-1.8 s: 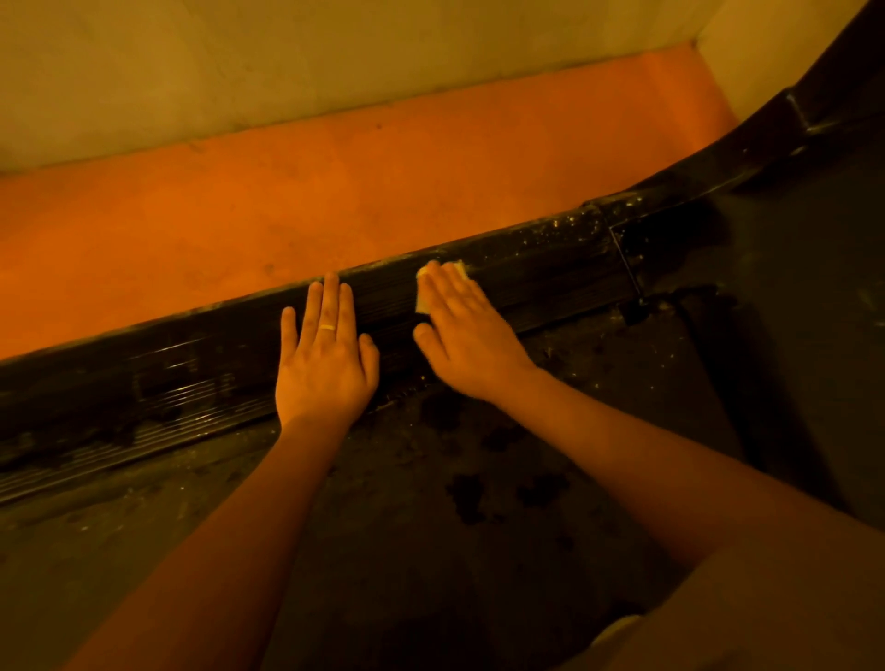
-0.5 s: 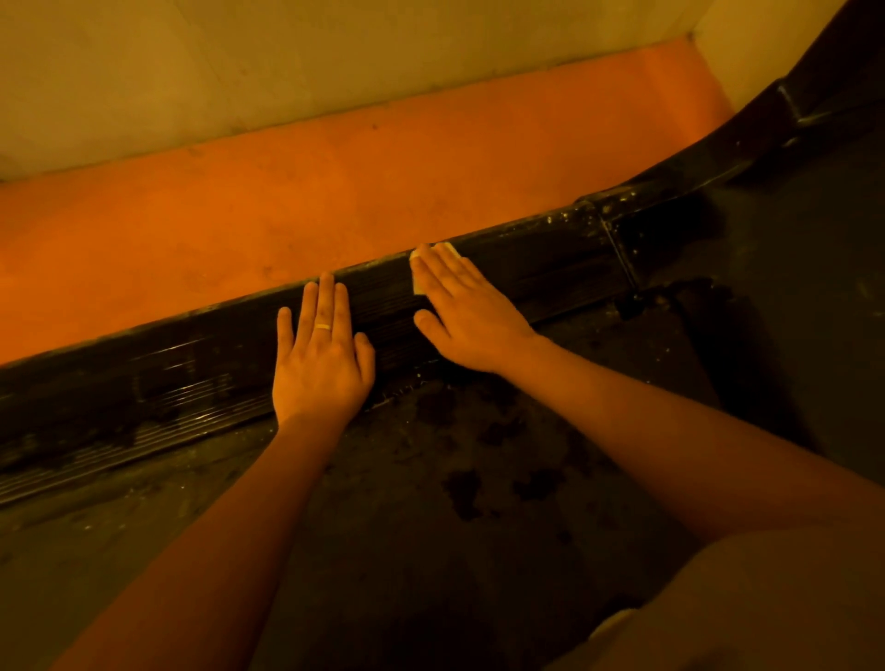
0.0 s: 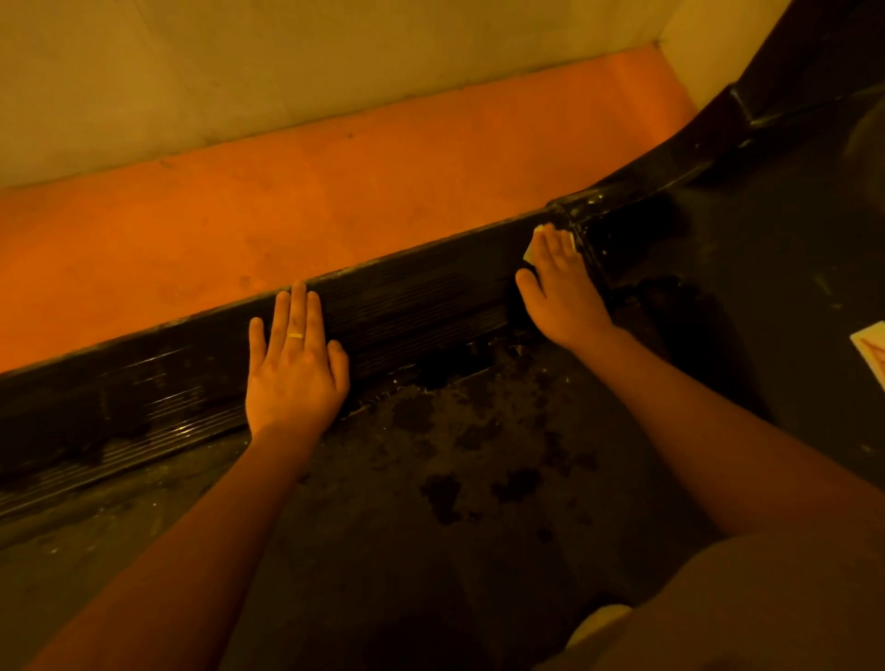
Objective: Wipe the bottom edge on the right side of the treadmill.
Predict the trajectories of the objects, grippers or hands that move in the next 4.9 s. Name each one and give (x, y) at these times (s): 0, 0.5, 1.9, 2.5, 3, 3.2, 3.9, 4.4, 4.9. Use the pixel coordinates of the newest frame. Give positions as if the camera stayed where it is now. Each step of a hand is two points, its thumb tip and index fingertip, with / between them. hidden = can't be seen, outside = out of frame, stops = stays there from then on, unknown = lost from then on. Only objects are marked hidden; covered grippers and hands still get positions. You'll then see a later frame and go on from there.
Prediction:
small white wipe: (545, 246) (553, 258) (581, 196) (555, 204) (597, 226) (633, 245) (591, 244) (585, 256) (550, 212)
left hand: (331, 341)/(303, 296) (332, 340)/(306, 296) (380, 331)/(353, 285) (380, 329)/(353, 286) (380, 330)/(353, 286) (380, 329)/(353, 286) (380, 330)/(355, 285) (381, 329)/(356, 286) (351, 351)/(341, 308)
right hand: (523, 268)/(545, 231) (536, 284)/(548, 243) (564, 221)/(577, 186) (556, 213)/(554, 193) (588, 267)/(591, 221) (623, 283)/(627, 241) (582, 288)/(580, 240) (578, 299)/(578, 255) (558, 221)/(539, 210)

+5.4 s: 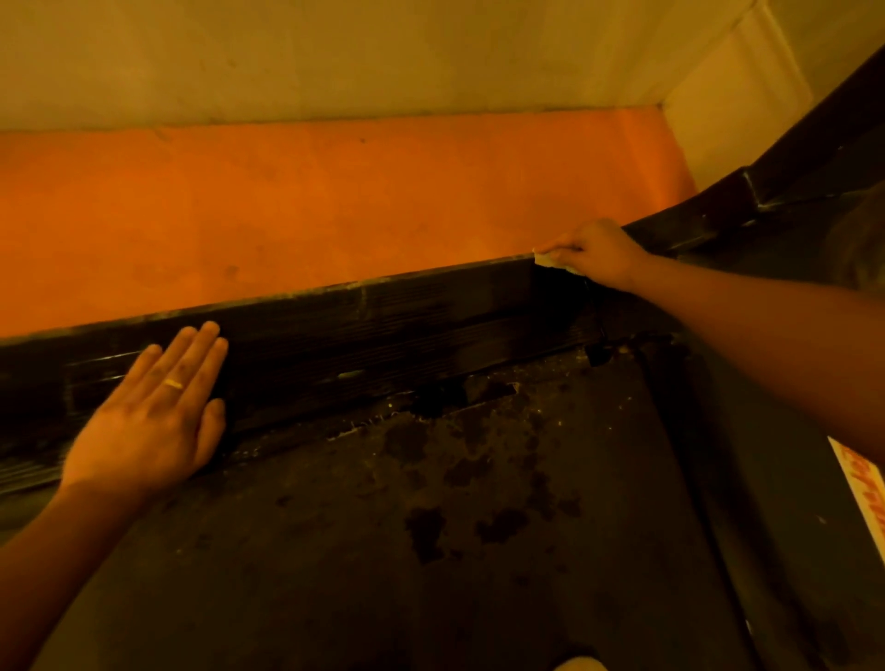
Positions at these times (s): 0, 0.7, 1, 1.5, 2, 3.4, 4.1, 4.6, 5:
small white wipe: (552, 260) (500, 268) (448, 276) (408, 284) (378, 289) (296, 304) (285, 306) (254, 308) (235, 314)
left hand: (215, 396)/(208, 341) (218, 394)/(212, 337) (215, 394)/(210, 338) (215, 394)/(209, 338) (214, 394)/(211, 338) (218, 396)/(214, 340) (219, 397)/(217, 345) outside outside
right hand: (557, 255)/(548, 249) (513, 266)/(496, 258) (458, 275)/(442, 268) (420, 280)/(402, 272) (386, 286)/(366, 277) (304, 296)/(280, 288) (293, 296)/(265, 285) (261, 302)/(234, 293) (247, 312)/(214, 295)

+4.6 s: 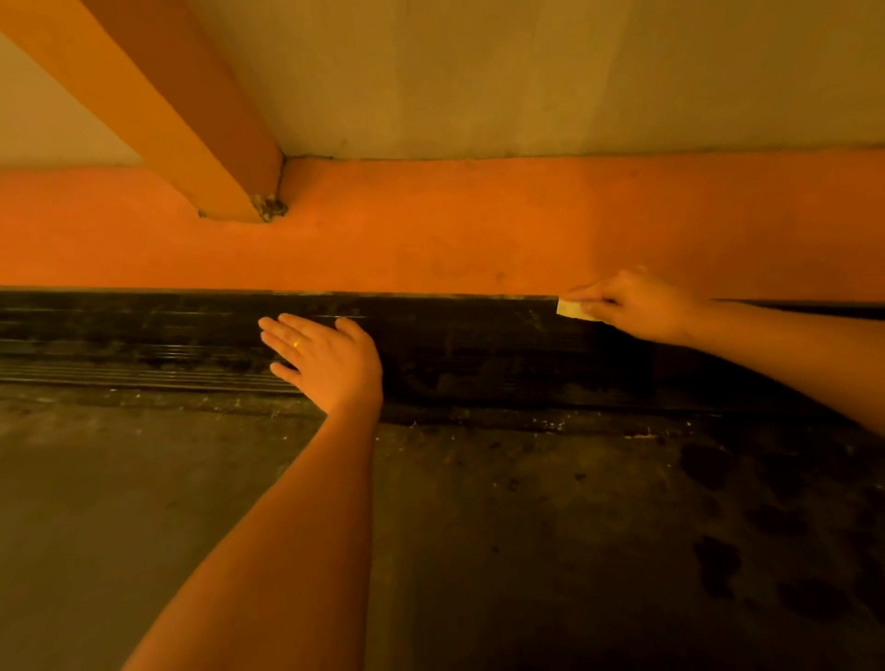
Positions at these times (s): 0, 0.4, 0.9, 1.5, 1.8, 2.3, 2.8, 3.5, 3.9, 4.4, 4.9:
small white wipe: (575, 307) (568, 308) (521, 309) (464, 306) (432, 304) (393, 304) (367, 304) (357, 303) (313, 301) (288, 302) (274, 302)
left hand: (334, 323)/(276, 321) (319, 329)/(270, 323) (320, 329)/(273, 326) (321, 332)/(276, 327) (324, 330)/(278, 325) (321, 328)/(275, 324) (321, 329)/(278, 325) (306, 326)/(268, 316) (232, 320)/(194, 321) stops
right hand: (585, 303)/(561, 292) (580, 308)/(554, 289) (535, 309)/(516, 292) (481, 305)/(456, 284) (441, 302)/(423, 288) (406, 301)/(386, 289) (380, 301)/(359, 291) (374, 307)/(346, 291) (324, 298)/(305, 287) (304, 297)/(281, 287) (286, 296)/(264, 288)

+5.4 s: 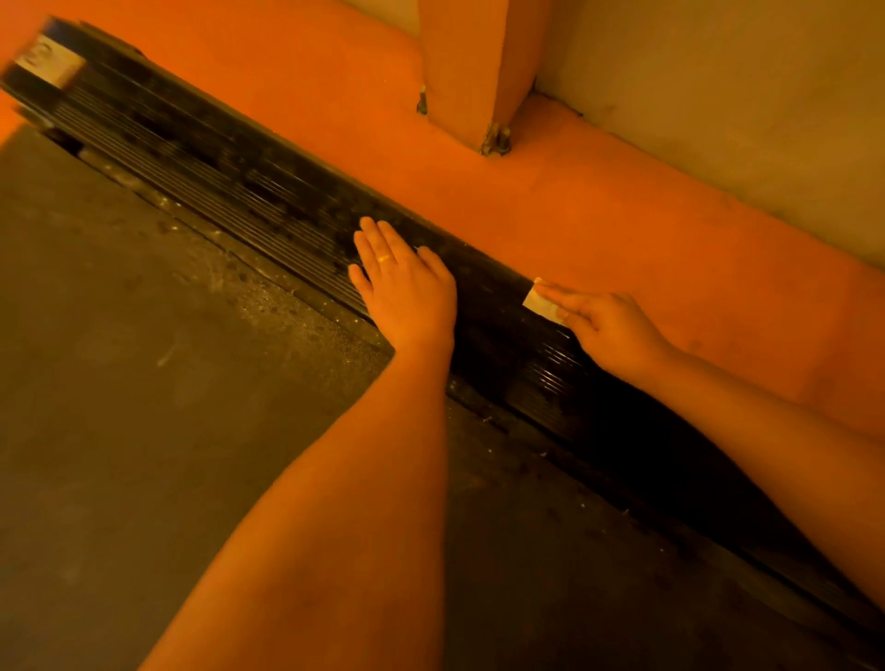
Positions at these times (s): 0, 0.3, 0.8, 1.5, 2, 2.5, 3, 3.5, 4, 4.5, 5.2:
small white wipe: (543, 304) (540, 300) (489, 273) (443, 242) (451, 244) (419, 225) (429, 231) (399, 215) (377, 200) (361, 190) (353, 186)
left hand: (414, 249)/(370, 224) (398, 243)/(352, 220) (400, 245)/(356, 222) (398, 243)/(354, 218) (399, 238)/(353, 215) (398, 244)/(357, 222) (400, 244)/(356, 218) (243, 159)/(202, 139) (244, 161)/(206, 142) (241, 158)/(206, 141) (220, 136)/(183, 114)
right hand: (561, 313)/(539, 283) (552, 308)/(532, 278) (506, 282)/(484, 252) (458, 246)/(432, 223) (470, 257)/(441, 229) (439, 238)/(413, 212) (445, 245)/(427, 218) (411, 227)/(399, 203) (384, 212)/(378, 196) (373, 199)/(361, 181) (362, 198)/(350, 176)

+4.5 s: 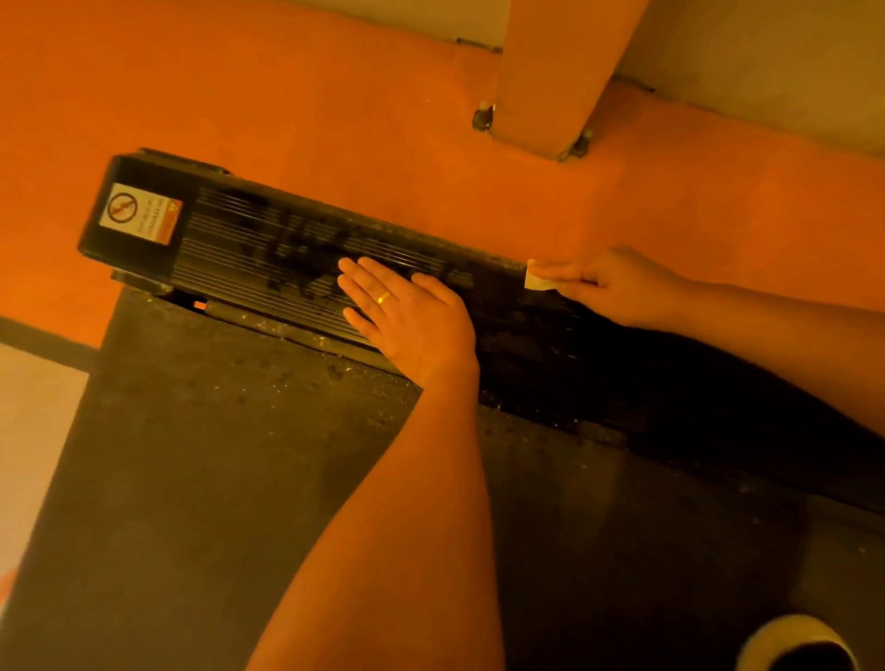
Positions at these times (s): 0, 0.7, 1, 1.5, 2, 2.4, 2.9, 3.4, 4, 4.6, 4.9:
small white wipe: (539, 278) (531, 276) (492, 266) (468, 255) (431, 244) (440, 247) (409, 238) (393, 235) (329, 215) (327, 217) (257, 195)
left hand: (410, 280)/(356, 266) (374, 259)/(322, 242) (376, 257)/(323, 241) (377, 253)/(324, 239) (375, 253)/(323, 237) (334, 251)/(287, 232) (336, 250)/(290, 233) (332, 252)/(293, 236) (287, 236)/(239, 223) (276, 236)/(231, 223) (274, 235)/(230, 219)
right hand: (562, 287)/(534, 266) (548, 288)/(522, 265) (517, 278)/(489, 251) (488, 265)/(461, 244) (452, 253)/(426, 232) (460, 255)/(435, 236) (429, 247)/(400, 225) (413, 246)/(383, 224) (351, 226)/(320, 205) (348, 225)/(317, 203) (278, 200)/(248, 183)

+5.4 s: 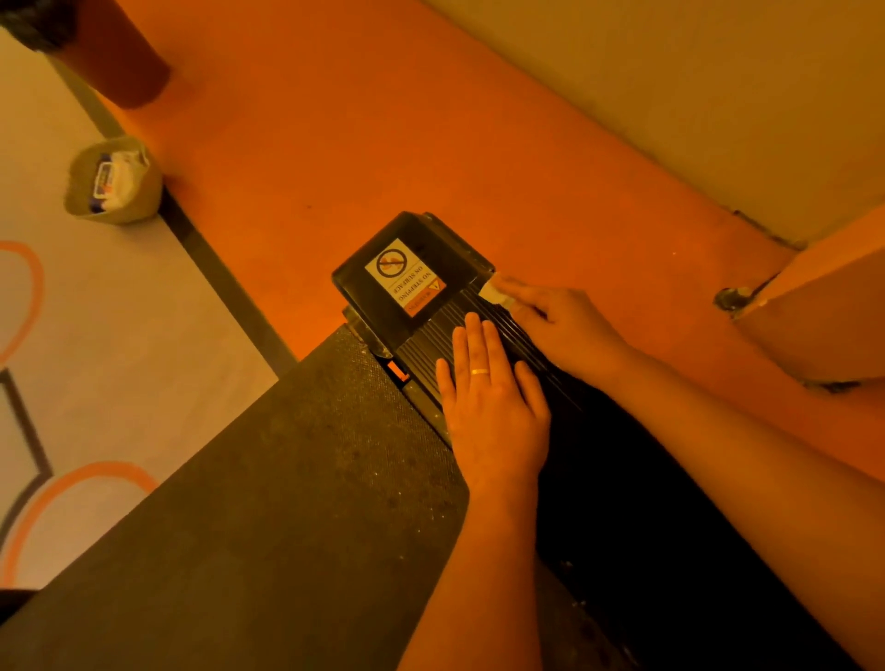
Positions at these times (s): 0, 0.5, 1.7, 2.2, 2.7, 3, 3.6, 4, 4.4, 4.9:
small white wipe: (494, 291) (442, 254) (452, 255) (545, 338) (591, 494) (476, 657) hidden hidden hidden hidden
left hand: (517, 364)/(479, 323) (517, 362)/(482, 322) (515, 361)/(481, 321) (520, 362)/(484, 322) (421, 496)/(431, 448) outside/(269, 608) unknown
right hand: (509, 304)/(493, 277) (455, 266)/(441, 242) (471, 256)/(448, 237) (562, 349)/(545, 323) (611, 489)/(576, 459) (490, 657)/(458, 606) unknown

